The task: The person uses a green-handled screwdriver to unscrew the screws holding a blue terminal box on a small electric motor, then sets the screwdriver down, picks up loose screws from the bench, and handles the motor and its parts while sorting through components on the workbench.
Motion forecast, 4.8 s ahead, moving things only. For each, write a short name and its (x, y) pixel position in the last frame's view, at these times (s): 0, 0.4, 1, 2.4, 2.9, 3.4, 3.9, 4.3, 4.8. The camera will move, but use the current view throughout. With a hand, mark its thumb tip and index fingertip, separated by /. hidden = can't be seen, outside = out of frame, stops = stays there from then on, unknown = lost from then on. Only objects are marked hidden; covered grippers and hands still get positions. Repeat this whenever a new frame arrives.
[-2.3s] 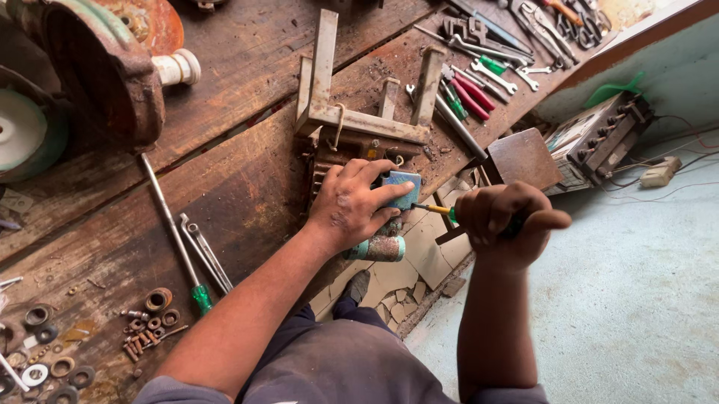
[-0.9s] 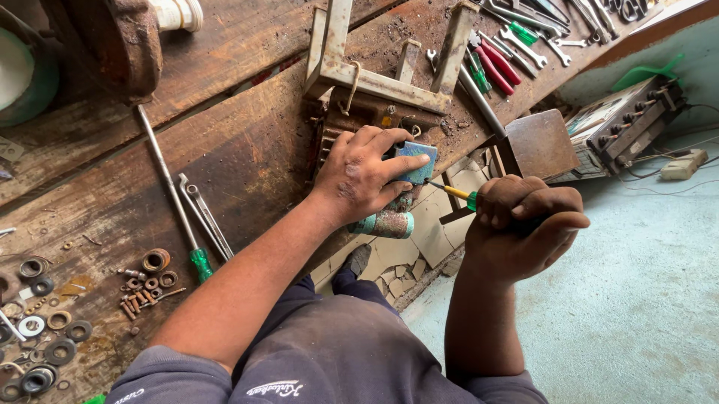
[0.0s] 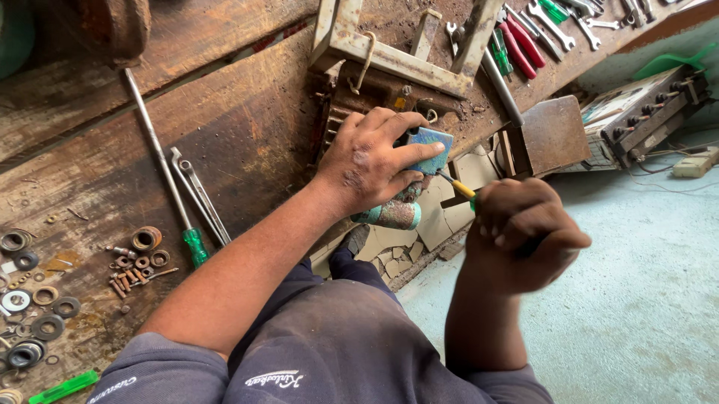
green-handled screwdriver with yellow shaft sleeve: (474, 200) (490, 200) (481, 205) (484, 207) (471, 191) (499, 204) (484, 199) (499, 193) (454, 178)
right hand: (593, 243)/(514, 236) (600, 253)/(543, 221) (581, 250)/(532, 232) (604, 259)/(544, 242) (560, 239)/(526, 248) (653, 233)/(574, 242) (627, 289)/(564, 218) (605, 260)/(562, 205) (582, 241)/(519, 213)

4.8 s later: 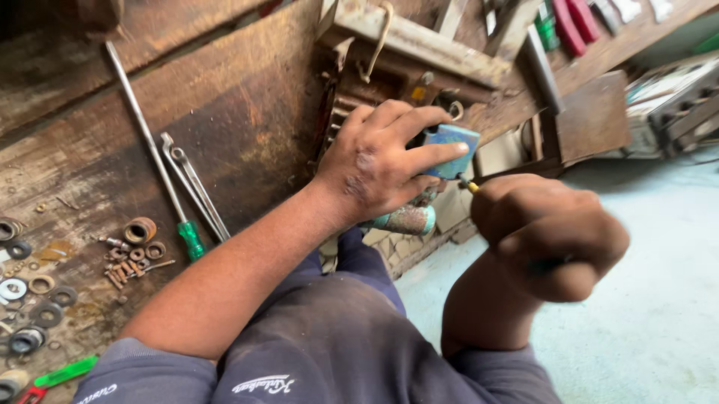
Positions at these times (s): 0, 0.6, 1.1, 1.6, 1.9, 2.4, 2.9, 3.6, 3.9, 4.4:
green-handled screwdriver with yellow shaft sleeve: (475, 190) (533, 213) (529, 218) (529, 215) (525, 217) (521, 216) (529, 204) (543, 215) stops
left hand: (437, 186)/(463, 148) (438, 185)/(462, 147) (437, 180)/(461, 145) (439, 183)/(461, 145) (440, 184)/(463, 147) (437, 180)/(463, 145) (435, 181)/(461, 144) (436, 181)/(459, 145) (434, 182)/(459, 145) (446, 173)/(454, 171)
right hand: (628, 286)/(551, 239) (675, 313)/(605, 225) (661, 319)/(610, 245) (676, 320)/(614, 246) (655, 314)/(605, 248) (608, 282)/(576, 233) (641, 274)/(647, 219) (608, 274)/(620, 202) (656, 289)/(656, 194) (627, 287)/(644, 214)

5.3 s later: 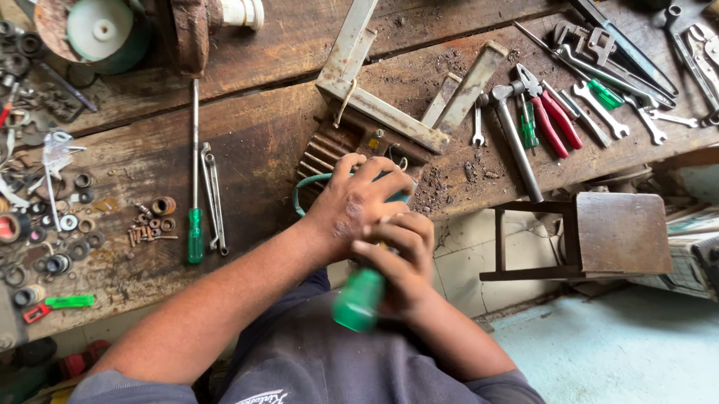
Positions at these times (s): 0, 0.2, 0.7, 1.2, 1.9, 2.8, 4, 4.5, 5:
green-handled screwdriver with yellow shaft sleeve: (366, 283) (531, 281) (491, 228) (473, 202) (415, 232) (280, 290) (447, 212) (509, 171) (518, 173)
blue terminal box cover: (398, 198) (398, 198) (398, 198) (398, 198) (398, 198) (398, 198) (422, 182) (481, 172) (491, 173)
left hand: (395, 221)/(402, 212) (390, 219)/(393, 216) (398, 208)/(387, 207) (380, 195)/(364, 199) (196, 234)/(196, 235) (142, 217)/(148, 209) (325, 206)/(315, 188) (372, 226)/(354, 191) (394, 226)/(369, 180)
right hand: (357, 261)/(366, 245) (500, 280)/(497, 249) (480, 241)/(477, 221) (464, 216)/(461, 198) (415, 249)/(409, 226) (280, 298)/(272, 277) (433, 207)/(450, 167) (515, 162)/(489, 165) (521, 168)/(499, 167)

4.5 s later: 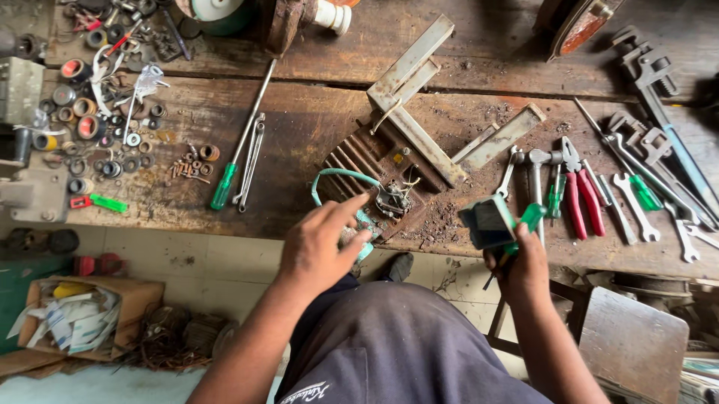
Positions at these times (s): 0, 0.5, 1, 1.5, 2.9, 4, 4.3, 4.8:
green-handled screwdriver with yellow shaft sleeve: (519, 233) (529, 239) (524, 240) (524, 242) (527, 248) (516, 249) (525, 249) (582, 251)
blue terminal box cover: (489, 222) (499, 228) (494, 230) (494, 234) (498, 238) (491, 242) (499, 242) (560, 236)
left hand: (368, 232)/(364, 195) (389, 241)/(382, 192) (384, 223)/(374, 208) (383, 241)/(379, 202) (369, 213)/(368, 198) (373, 210)/(368, 213) (360, 218)/(350, 222) (329, 215)/(326, 211)
right hand: (526, 226)/(503, 222) (532, 235)/(513, 227) (526, 237)/(509, 230) (526, 241)/(510, 233) (509, 254)/(513, 239) (502, 256)/(508, 244) (510, 258)/(519, 245) (558, 253)/(584, 242)

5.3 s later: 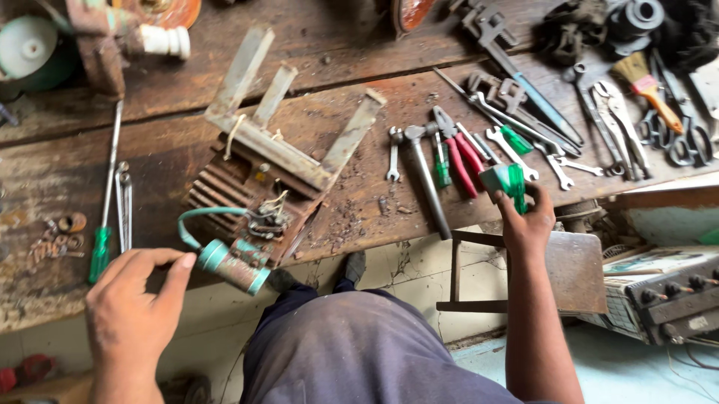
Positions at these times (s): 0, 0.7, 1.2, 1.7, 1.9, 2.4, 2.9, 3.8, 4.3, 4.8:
green-handled screwdriver with yellow shaft sleeve: (517, 191) (481, 110) (515, 136) (536, 198) (512, 232) (353, 324) (358, 335) (566, 198) (516, 180) hidden
blue terminal box cover: (498, 181) (468, 99) (456, 99) (456, 99) (456, 99) (456, 99) (456, 99) (456, 99) (456, 99) hidden
left hand: (186, 255)/(175, 260) (185, 261)/(171, 259) (150, 286)/(135, 281) (188, 267)/(181, 257) (210, 276)/(201, 266) (254, 347)/(268, 342) (268, 364)/(274, 356) (354, 339)/(349, 348) (332, 372)/(328, 372) (197, 328)/(199, 321)
right hand: (498, 194)/(518, 185) (467, 116)/(484, 99) (520, 120)/(516, 119) (554, 193)/(552, 196) (531, 234)/(536, 229) (362, 325)/(366, 311) (368, 334)/(373, 320) (563, 191)/(568, 169) (525, 172)/(522, 159) (376, 135)/(376, 113)

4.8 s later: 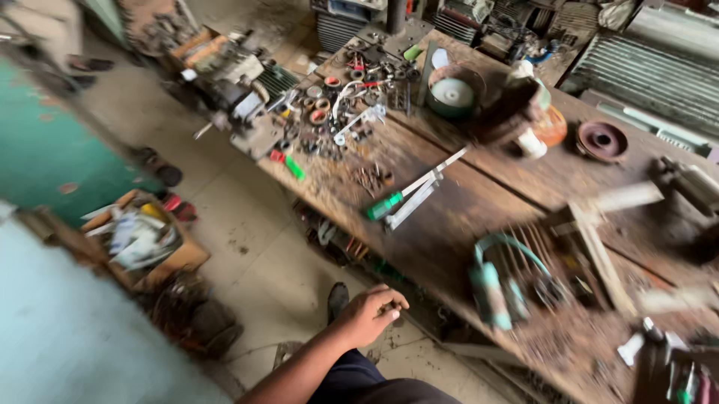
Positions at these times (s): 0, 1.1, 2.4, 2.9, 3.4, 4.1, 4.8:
left hand: (400, 310)/(401, 307) (346, 210)/(341, 203) (353, 221)/(346, 218) (352, 226)/(346, 223) (351, 220)/(347, 213) (348, 204)/(340, 200) (348, 196)/(338, 192)
right hand: (666, 326)/(688, 313) (392, 184)/(401, 175) (455, 56)/(460, 53) (453, 41)/(467, 39) (433, 71)/(439, 61) (390, 138)/(398, 124) (356, 203)/(361, 186)

